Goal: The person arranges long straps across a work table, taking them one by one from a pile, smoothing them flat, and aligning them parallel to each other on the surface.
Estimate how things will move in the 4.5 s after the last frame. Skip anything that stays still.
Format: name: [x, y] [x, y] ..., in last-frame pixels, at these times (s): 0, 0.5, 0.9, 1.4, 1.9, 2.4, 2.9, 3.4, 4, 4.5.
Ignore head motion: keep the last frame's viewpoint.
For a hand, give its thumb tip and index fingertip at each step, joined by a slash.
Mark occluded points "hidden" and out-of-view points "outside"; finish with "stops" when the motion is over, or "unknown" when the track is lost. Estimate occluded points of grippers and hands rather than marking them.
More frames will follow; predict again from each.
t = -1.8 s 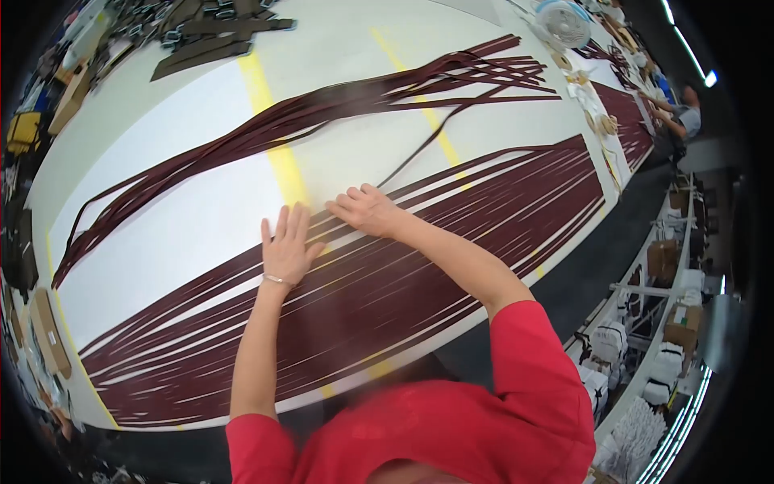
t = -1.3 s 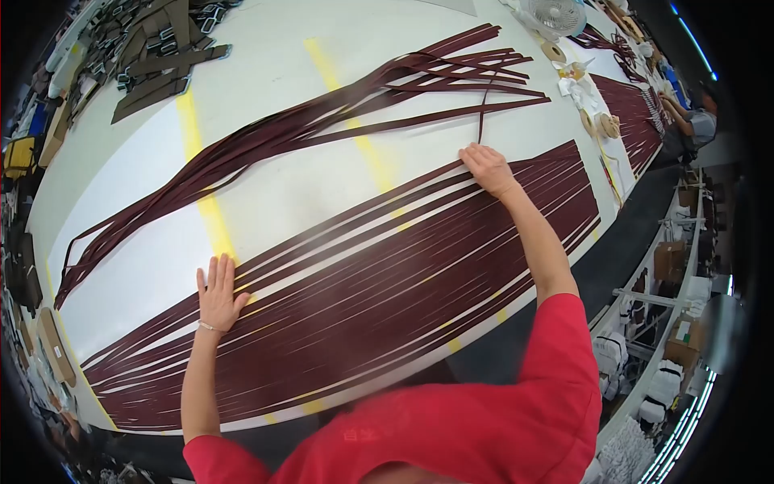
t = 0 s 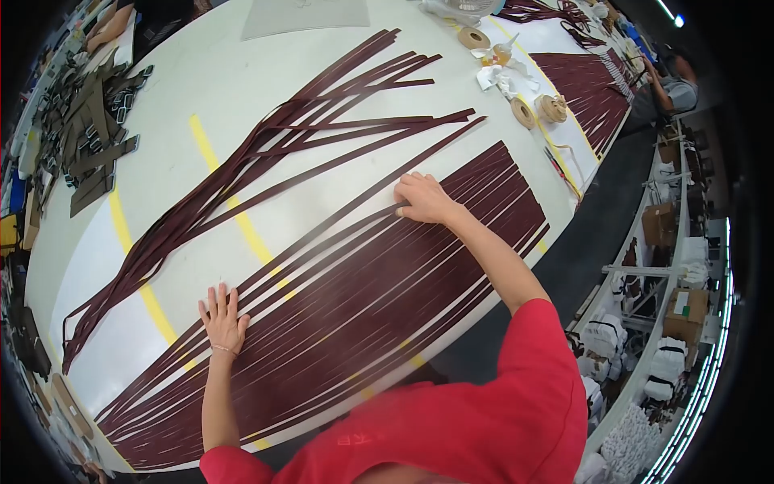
long maroon strap: [246, 286] [247, 285] [248, 284] [252, 281] [229, 305] [199, 329] [206, 327] [206, 319] stops
long maroon strap: [255, 294] [257, 293] [257, 292] [257, 289] [224, 317] [193, 344] [195, 350] [213, 338] hidden hidden
right hand: [402, 212]/[401, 200] [403, 204]/[404, 196] [431, 158]/[440, 159] [422, 167]/[429, 142] [435, 175]/[440, 154] [327, 266]/[310, 240] [324, 287]/[310, 259] [368, 287]/[361, 255] [413, 278]/[412, 245] unknown

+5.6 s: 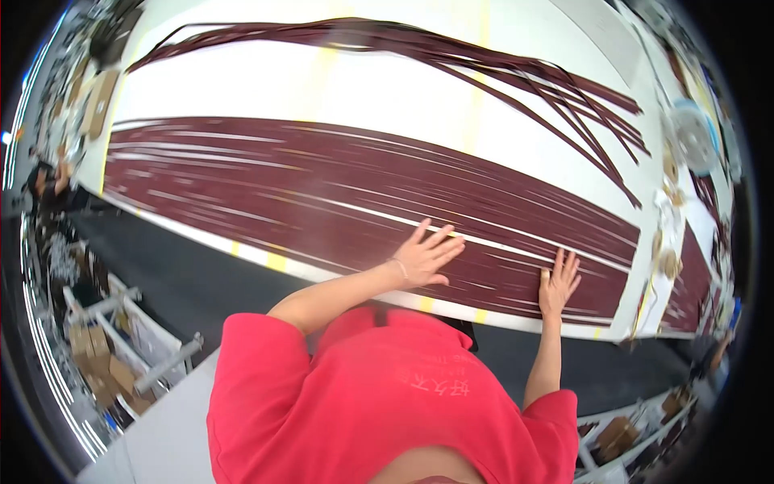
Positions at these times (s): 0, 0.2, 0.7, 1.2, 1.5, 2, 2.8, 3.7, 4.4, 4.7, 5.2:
long maroon strap: hidden hidden hidden hidden hidden hidden hidden [334, 61] [331, 64] [340, 62] [367, 84]
left hand: [447, 284]/[462, 245] [447, 286]/[462, 248] [345, 258]/[330, 223] [347, 247]/[331, 213] [350, 243]/[337, 207] [345, 200]/[334, 166] [341, 154]/[337, 121] [341, 60]/[355, 67] [307, 53]/[312, 61] [214, 70]/[224, 71] [306, 73]/[311, 82]
right hand: [545, 268]/[561, 250] [545, 267]/[561, 250] [393, 273]/[390, 241] unknown

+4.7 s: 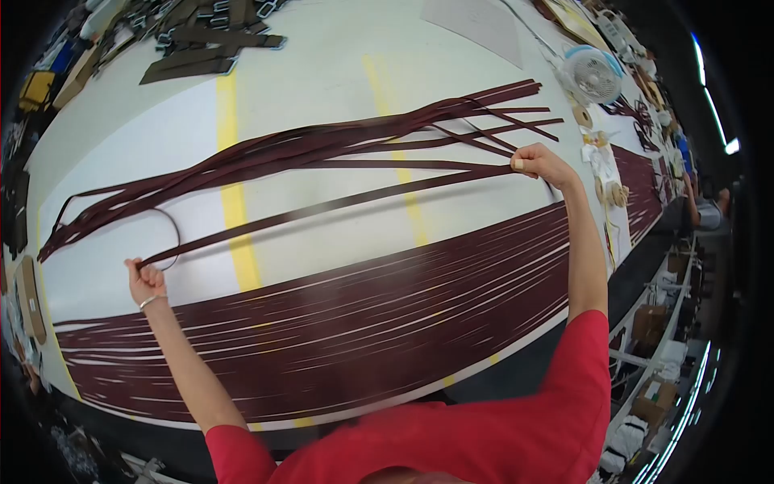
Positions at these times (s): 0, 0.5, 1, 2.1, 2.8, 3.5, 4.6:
long maroon strap: [260, 224] [332, 225] [279, 270] [85, 357] [80, 319] [75, 335] [179, 311]
left hand: [124, 262]/[136, 261] [221, 234]/[230, 240] [284, 245]/[292, 251] unknown
right hand: [512, 164]/[517, 172] [556, 193]/[557, 186] [353, 254]/[346, 242] [368, 226]/[374, 218] [235, 261]/[251, 242] [215, 276]/[227, 259] [219, 309]/[216, 294]

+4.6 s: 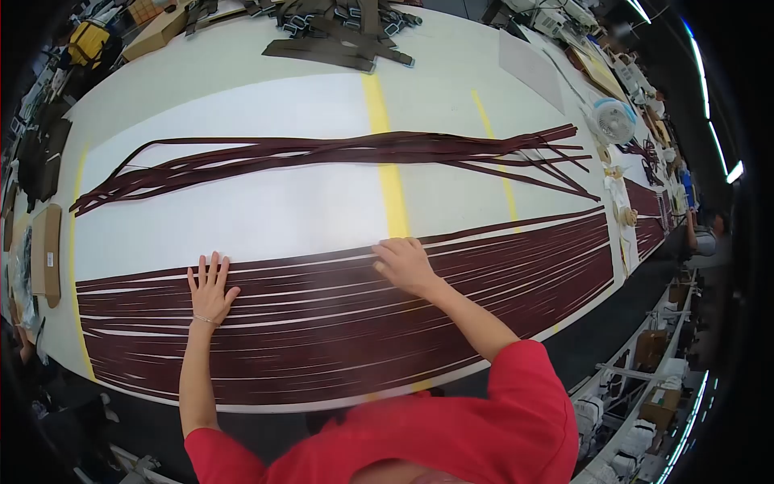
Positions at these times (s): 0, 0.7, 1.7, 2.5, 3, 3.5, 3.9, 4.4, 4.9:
long maroon strap: hidden [389, 157] [278, 205] [348, 207] [299, 290] [333, 270] [336, 269] [268, 228] [281, 241]
left hand: [237, 288]/[224, 258] [303, 285]/[289, 264] [223, 193]/[239, 188] [246, 242]/[253, 234] [145, 290]/[161, 284] [110, 321]/[119, 324] [111, 326]/[122, 326] [126, 287]/[116, 281] [173, 270]/[157, 254]
right hand: [378, 265]/[379, 249] [446, 170]/[455, 166] [436, 206]/[424, 186] [383, 218]/[364, 181] [316, 273]/[323, 295] [426, 224]/[435, 235] [453, 216]/[458, 224] [241, 234]/[247, 239] [230, 238]/[235, 239]

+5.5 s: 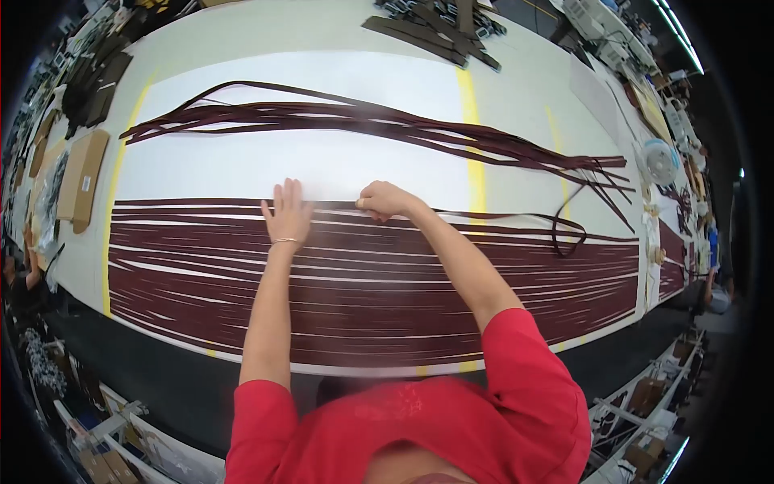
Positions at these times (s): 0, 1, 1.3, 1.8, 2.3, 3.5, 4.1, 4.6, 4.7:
long maroon strap: [450, 213] [459, 222] [475, 222] [484, 226] [489, 226] [463, 225] stops
long maroon strap: hidden hidden hidden hidden hidden [587, 176] [590, 195] [592, 205] [593, 206]
left hand: [309, 204]/[295, 181] [527, 251]/[530, 217] [522, 251]/[526, 218] [523, 252]/[517, 217] [530, 252]/[531, 221] [600, 192]/[599, 194] [605, 212]/[604, 209] [585, 219]/[586, 217] [582, 220]/[582, 217]
right hand: [362, 203]/[369, 210] [555, 225]/[554, 227] [627, 224]/[623, 227] [625, 233]/[626, 233] [618, 238]/[624, 230] [617, 200]/[611, 204] [638, 206]/[639, 200] [646, 212]/[648, 206] [646, 212]/[649, 207]

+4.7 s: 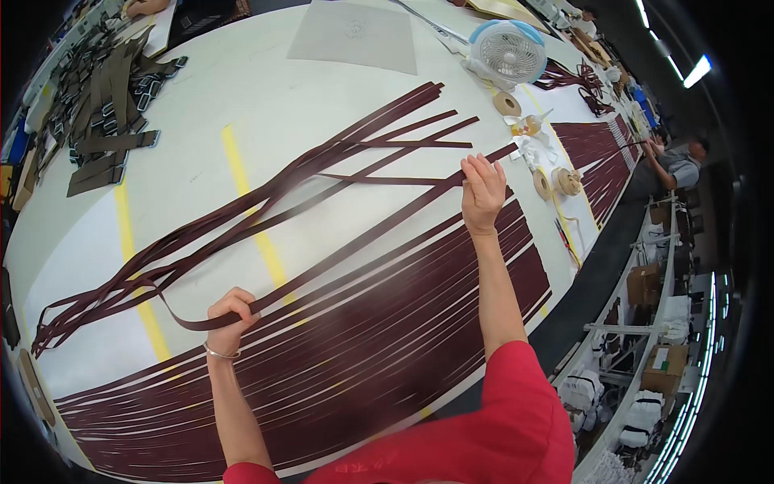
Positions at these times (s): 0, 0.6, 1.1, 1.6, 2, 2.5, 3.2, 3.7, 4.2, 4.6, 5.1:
long maroon strap: [218, 322] [248, 300] [232, 283] [204, 289] [146, 323] [166, 342] [110, 380] [72, 399] [77, 390] [87, 390] [102, 381]
left hand: [259, 319]/[247, 322] [273, 294]/[275, 296] [292, 272]/[289, 274] [190, 283]/[194, 273] [30, 343]/[29, 334] [78, 364]/[83, 360] [51, 366]/[53, 363] unknown
right hand: [467, 173]/[464, 163] [446, 195]/[446, 192] [345, 275]/[337, 267] [341, 273]/[337, 257] [350, 272]/[335, 255] [349, 274]/[334, 251] [125, 388]/[111, 364] [123, 387]/[109, 363] [119, 388]/[106, 365] [126, 380]/[117, 361] [129, 382]/[120, 365]

